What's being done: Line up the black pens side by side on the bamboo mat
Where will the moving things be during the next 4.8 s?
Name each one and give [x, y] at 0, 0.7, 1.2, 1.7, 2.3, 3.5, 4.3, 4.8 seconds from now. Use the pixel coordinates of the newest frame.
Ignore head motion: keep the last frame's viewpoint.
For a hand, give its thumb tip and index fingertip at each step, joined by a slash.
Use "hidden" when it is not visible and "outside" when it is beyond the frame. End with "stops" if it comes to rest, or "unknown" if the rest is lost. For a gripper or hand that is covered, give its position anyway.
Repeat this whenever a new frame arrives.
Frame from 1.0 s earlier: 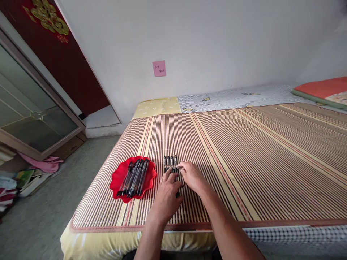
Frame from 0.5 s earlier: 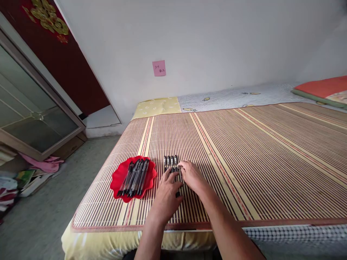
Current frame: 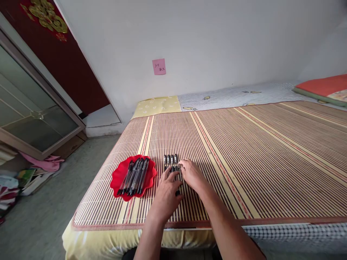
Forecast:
black pen with clear barrel: hidden hidden hidden hidden [125, 183] [173, 180] [151, 177] [142, 174]
black and clear pen cap: hidden hidden hidden hidden hidden [177, 162] [197, 150] [183, 154]
left hand: [179, 195]/[184, 187] [175, 184]/[179, 177] [118, 173]/[127, 184] [92, 182]/[105, 195] [128, 181]/[126, 181] [177, 171]/[175, 178] [155, 167]/[153, 166] [144, 165]/[144, 165]
right hand: [183, 167]/[177, 165] [183, 165]/[178, 166] [192, 149]/[189, 150] [200, 144]/[197, 148] [202, 143]/[199, 147] [174, 160]/[171, 159] [193, 149]/[197, 147] [182, 157]/[181, 154]

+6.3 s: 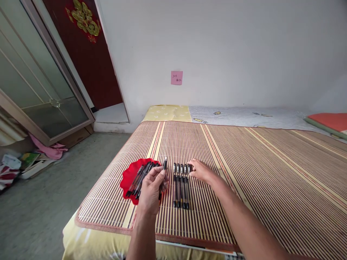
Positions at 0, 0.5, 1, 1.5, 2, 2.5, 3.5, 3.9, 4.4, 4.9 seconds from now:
black pen with clear barrel: [162, 180] [174, 181] [183, 185] [186, 190] [190, 195] [189, 198] [184, 189] [182, 187] [190, 194] [190, 194]
thin black ink refill: hidden hidden hidden hidden hidden [210, 173] [201, 175] [198, 172] [202, 178] [205, 178]
left hand: [167, 170]/[164, 170] [182, 176]/[177, 175] [190, 177]/[191, 182] [195, 178]/[190, 186] [198, 182]/[193, 186] [201, 190]/[192, 196] [196, 181]/[192, 186] [196, 179]/[191, 182] [199, 181]/[196, 186] [201, 181]/[198, 189]
right hand: [191, 174]/[186, 165] [183, 165]/[180, 167] [192, 166]/[189, 168] [192, 169]/[188, 170] [196, 171]/[190, 169] [220, 160]/[219, 158] [208, 164]/[205, 160] [206, 162]/[203, 161] [212, 163]/[204, 158] [213, 166]/[206, 161]

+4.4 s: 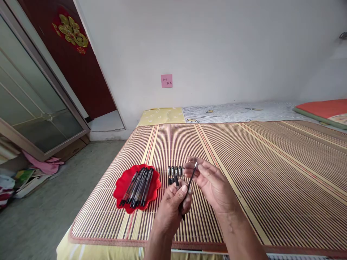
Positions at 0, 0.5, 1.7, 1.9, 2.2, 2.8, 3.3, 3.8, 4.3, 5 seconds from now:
black pen with clear barrel: [180, 197] [180, 197] [195, 196] [193, 196] [187, 196] stops
left hand: [187, 183]/[187, 189] [190, 184]/[188, 191] [166, 179]/[167, 178] [180, 193]/[183, 189] [182, 199]/[184, 191] [187, 205]/[191, 199] [188, 206]/[192, 199] [186, 200]/[191, 197] [185, 198]/[192, 202] [186, 197]/[192, 202]
right hand: [198, 165]/[191, 160] [200, 167]/[193, 163] [190, 173]/[192, 179] [189, 175]/[189, 181] [190, 183]/[188, 180] [191, 187]/[189, 185] [191, 186]/[190, 186] stops

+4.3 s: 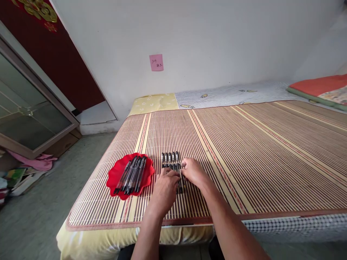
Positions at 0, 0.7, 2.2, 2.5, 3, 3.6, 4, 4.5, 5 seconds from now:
left hand: [177, 182]/[184, 184] [178, 180]/[184, 185] [159, 168]/[163, 164] [146, 164]/[148, 160] [147, 165]/[149, 160] [148, 165]/[150, 161] [149, 165]/[151, 161] [149, 166]/[152, 163] [171, 183]/[174, 186]
right hand: [182, 171]/[182, 170] [181, 170]/[181, 169] [181, 171]/[180, 166] [181, 171]/[180, 166] [181, 171]/[180, 165] [178, 173]/[181, 164] [178, 173]/[180, 165] [183, 163]/[182, 163] [186, 152]/[186, 153]

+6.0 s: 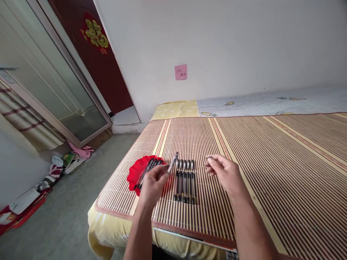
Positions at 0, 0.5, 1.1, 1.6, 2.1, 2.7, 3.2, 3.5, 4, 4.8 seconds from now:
black pen with clear barrel: [151, 173] [193, 179] [192, 184] [172, 173] [171, 177] [169, 177] [168, 177] [168, 177] [170, 176] [172, 176]
black and clear pen cap: [155, 165] [198, 164] [199, 166] [212, 163] [203, 169] [199, 165] [196, 165] stops
right hand: [206, 158]/[204, 158] [199, 163]/[195, 165] [199, 163]/[197, 165] [211, 160]/[211, 162] [204, 169]/[202, 168] [201, 170]/[198, 166] stops

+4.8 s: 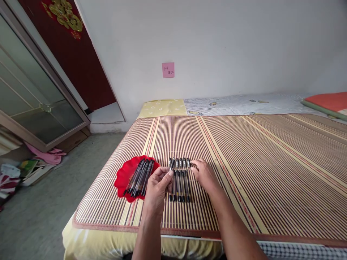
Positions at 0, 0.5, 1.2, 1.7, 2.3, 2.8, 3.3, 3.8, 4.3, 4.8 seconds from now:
black pen with clear barrel: [169, 177] [171, 176] [176, 177] [180, 180] [181, 182] [180, 184] [180, 185] [170, 180] [174, 181] [173, 180]
left hand: [175, 170]/[170, 171] [175, 170]/[173, 173] [181, 174]/[180, 173] [185, 174]/[183, 178] [184, 172]/[183, 183] [186, 173]/[183, 182] [185, 175]/[188, 185] [184, 176]/[179, 174] [185, 177]/[185, 180] [185, 176]/[185, 179]
right hand: [193, 167]/[190, 163] [194, 163]/[189, 163] [183, 161]/[184, 166] [184, 163]/[181, 165] [184, 165]/[179, 164] [183, 166]/[183, 167] [190, 161]/[189, 157] [199, 153]/[199, 150] [196, 157]/[192, 156] [196, 156]/[191, 154]

